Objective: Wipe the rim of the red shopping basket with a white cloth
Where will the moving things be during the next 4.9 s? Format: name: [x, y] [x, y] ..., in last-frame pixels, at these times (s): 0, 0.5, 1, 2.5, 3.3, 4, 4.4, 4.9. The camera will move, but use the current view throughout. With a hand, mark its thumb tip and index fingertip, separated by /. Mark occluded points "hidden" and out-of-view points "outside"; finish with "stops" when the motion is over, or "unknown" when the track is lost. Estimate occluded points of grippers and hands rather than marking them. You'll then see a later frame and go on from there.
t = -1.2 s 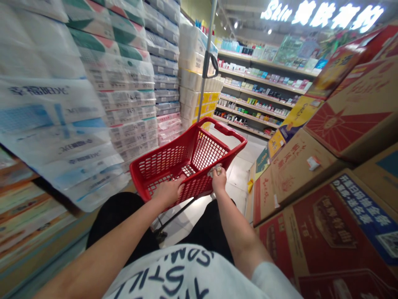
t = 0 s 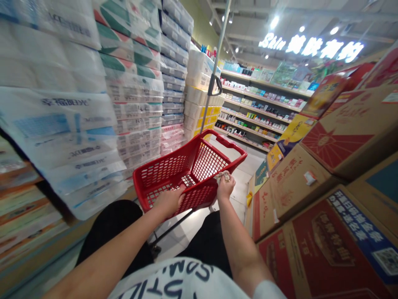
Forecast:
white cloth: [223, 176] [218, 179] [224, 175] [190, 194] [183, 199] [178, 202] stops
left hand: [184, 195]/[183, 191] [184, 195]/[183, 191] [184, 195]/[183, 192] [181, 188]/[179, 195] [177, 192]/[178, 192] [173, 190]/[175, 189] stops
right hand: [222, 177]/[224, 174] [220, 178]/[222, 175] [224, 174]/[226, 173] [189, 193]/[188, 188] [183, 198]/[182, 192] [179, 201]/[173, 197] stops

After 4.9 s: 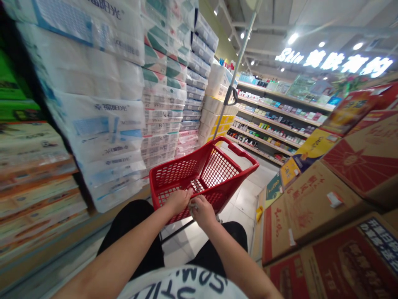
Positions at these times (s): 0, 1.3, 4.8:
red shopping basket cart: [198, 180] [201, 180] [195, 199]
white cloth: [193, 206] [209, 191] hidden
left hand: [190, 195]/[190, 194] [198, 197]/[196, 201] [179, 193]/[187, 178]
right hand: [194, 206]/[189, 202] [214, 187]/[212, 188] unknown

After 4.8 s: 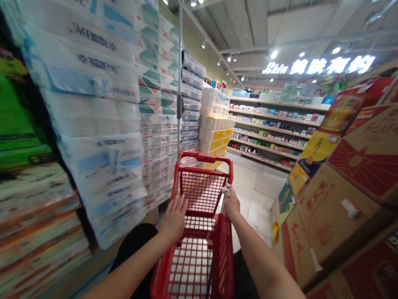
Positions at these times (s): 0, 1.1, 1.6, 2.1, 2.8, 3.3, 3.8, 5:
red shopping basket cart: [198, 224] [196, 212] [193, 224] [193, 228] [197, 228] [198, 226] [195, 229] [193, 231]
white cloth: hidden [222, 191] [203, 208] [196, 217] [201, 214] [202, 215] [200, 215] [198, 219]
left hand: [180, 219]/[188, 201] [191, 192]/[190, 189] [191, 194]/[190, 192] [192, 193]/[192, 189] [178, 194]/[180, 185] [184, 200]/[184, 194] [173, 195]/[172, 188] [176, 215]/[182, 209]

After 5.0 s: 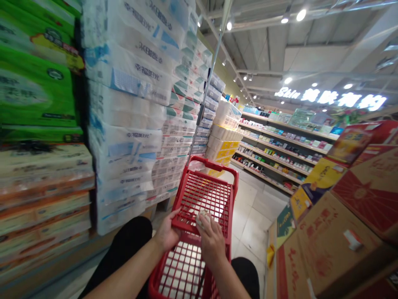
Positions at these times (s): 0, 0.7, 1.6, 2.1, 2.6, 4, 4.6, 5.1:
red shopping basket cart: [197, 230] [194, 231] [193, 231] [193, 233] [193, 231] [194, 225] stops
white cloth: [203, 219] [201, 220] [201, 221] [200, 221] [199, 223] [194, 189] [187, 180] [189, 180]
left hand: [183, 211]/[188, 207] [180, 213]/[183, 210] [179, 213]/[178, 205] [185, 219]/[189, 212] [194, 216]/[192, 218] [187, 213]/[186, 219] stops
right hand: [203, 232]/[196, 220] [202, 233]/[193, 223] [202, 233]/[193, 223] [202, 233]/[193, 223] [199, 237]/[192, 225] [201, 194]/[193, 186] [185, 185]/[185, 176] [193, 189]/[186, 180]

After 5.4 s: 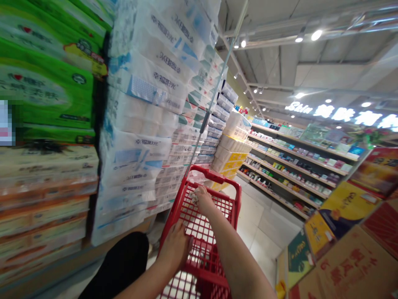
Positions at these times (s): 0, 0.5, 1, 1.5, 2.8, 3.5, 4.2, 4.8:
white cloth: [197, 194] [198, 198] [203, 201] [203, 207] [206, 211] [199, 218] [206, 214] [203, 215]
right hand: [198, 204]/[193, 194] [199, 202]/[197, 192] [203, 205]/[200, 197] [204, 216]/[201, 204] [206, 221]/[202, 209] stops

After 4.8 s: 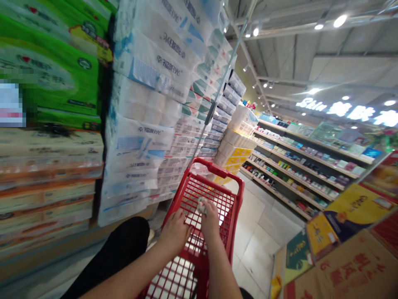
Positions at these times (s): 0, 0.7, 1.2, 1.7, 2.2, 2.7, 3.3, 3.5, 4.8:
white cloth: [202, 206] [205, 205] [200, 209] [203, 207] [203, 205] [198, 210] [198, 209] [202, 207] [196, 189]
right hand: [205, 214]/[200, 202] [205, 213]/[201, 203] [205, 215]/[200, 204] [204, 215]/[200, 204] [205, 214]/[201, 202] [202, 215]/[198, 206] [200, 216]/[197, 207] [202, 215]/[200, 204] [201, 193]/[195, 184]

